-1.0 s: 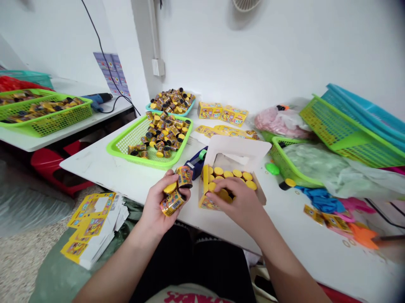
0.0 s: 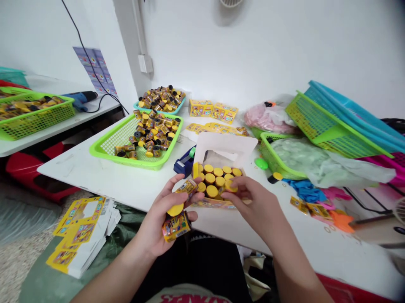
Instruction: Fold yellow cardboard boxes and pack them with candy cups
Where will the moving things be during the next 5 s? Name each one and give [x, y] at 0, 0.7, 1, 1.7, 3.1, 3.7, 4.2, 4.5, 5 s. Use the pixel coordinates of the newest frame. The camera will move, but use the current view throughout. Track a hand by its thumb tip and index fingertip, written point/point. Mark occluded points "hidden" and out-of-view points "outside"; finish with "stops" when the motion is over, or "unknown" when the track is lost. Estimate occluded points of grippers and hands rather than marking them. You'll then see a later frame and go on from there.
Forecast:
yellow cardboard candy box: [220, 183] [220, 183] [220, 183] [229, 186] [226, 186] [236, 181] [238, 185] [238, 185] [242, 182]
yellow-lidded candy cup: [231, 187] [224, 193] [224, 193] hidden hidden hidden hidden hidden hidden
yellow-lidded candy cup: [188, 189] [218, 231] [243, 186] hidden hidden hidden hidden hidden hidden
handful of candy cups: [176, 222] [186, 261] [147, 177] hidden hidden hidden hidden hidden hidden
left hand: [189, 194]/[182, 176] [214, 244]/[216, 205] [161, 157]/[157, 157] unknown
right hand: [226, 191]/[231, 186] [227, 233]/[205, 230] [242, 193]/[248, 185] [229, 198]/[231, 169] [247, 209]/[261, 178] [258, 212]/[264, 186] [263, 219]/[260, 191] [256, 210]/[259, 190] [262, 199]/[265, 184]

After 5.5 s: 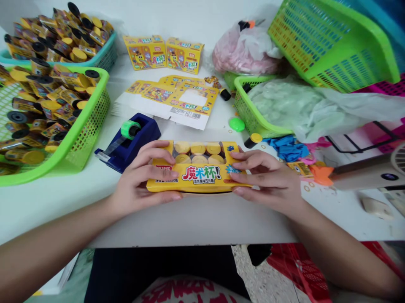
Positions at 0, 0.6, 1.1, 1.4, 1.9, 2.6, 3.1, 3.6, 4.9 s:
yellow cardboard candy box: [199, 167] [200, 168] [199, 170] [200, 174] [201, 176] [202, 175] [202, 174] [202, 174] [198, 180]
strip of clear tape: hidden hidden hidden hidden hidden [105, 155] [97, 164] [90, 176] [206, 196]
left hand: [179, 194]/[177, 180] [175, 202]/[179, 185] [182, 198]/[180, 184] [154, 182]/[155, 174] [123, 162]/[104, 155] [122, 159]/[107, 157] [89, 158]/[88, 171] [99, 169]/[91, 185] [216, 204]/[211, 198]
right hand: [235, 187]/[233, 176] [224, 195]/[223, 184] [211, 196]/[212, 186] [218, 186]/[211, 186] [223, 190]/[214, 182] [220, 187]/[215, 182] [220, 187]/[216, 182] [220, 186]/[216, 182] [213, 187]/[211, 188]

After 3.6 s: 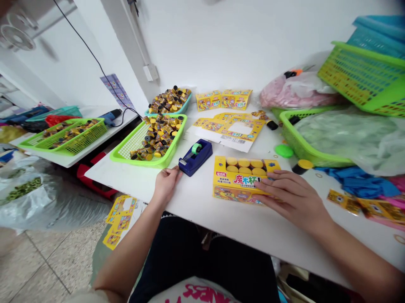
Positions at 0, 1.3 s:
strip of clear tape: [177, 169] [246, 192]
left hand: [181, 166]/[175, 174] [253, 194]/[251, 197]
right hand: [260, 194]/[255, 185] [252, 186]/[251, 187]

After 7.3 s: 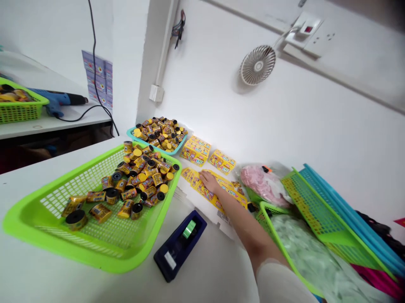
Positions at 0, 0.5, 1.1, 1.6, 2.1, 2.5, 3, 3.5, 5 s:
yellow cardboard candy box: [209, 194] [214, 195] [279, 207] [278, 247] outside outside outside outside outside
right hand: [201, 176]/[201, 171] [216, 220]/[215, 212] [309, 237]/[307, 220] outside/[336, 276] outside outside outside/[283, 279] outside outside/[259, 291]

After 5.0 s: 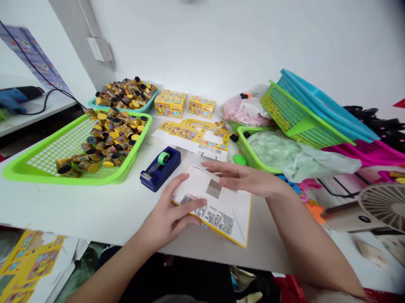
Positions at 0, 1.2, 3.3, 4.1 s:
yellow cardboard candy box: [214, 202] [211, 194] [224, 191] [214, 186]
left hand: [196, 216]/[203, 204] [199, 214]/[205, 205] [185, 196]/[193, 149] [191, 208]/[189, 171]
right hand: [219, 183]/[202, 167] [206, 201]/[194, 178] [265, 215]/[258, 165] [231, 211]/[231, 188]

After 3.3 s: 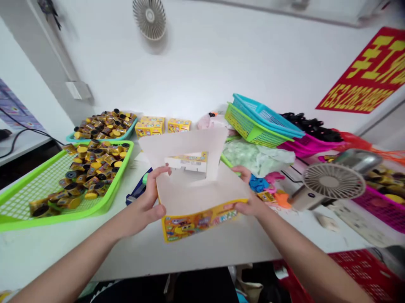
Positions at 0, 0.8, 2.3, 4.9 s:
left hand: [165, 205]/[167, 167] [179, 222]/[172, 186] [175, 228]/[170, 208] unknown
right hand: [231, 208]/[224, 171] [215, 216]/[211, 195] [214, 217]/[210, 195] [212, 218]/[207, 188]

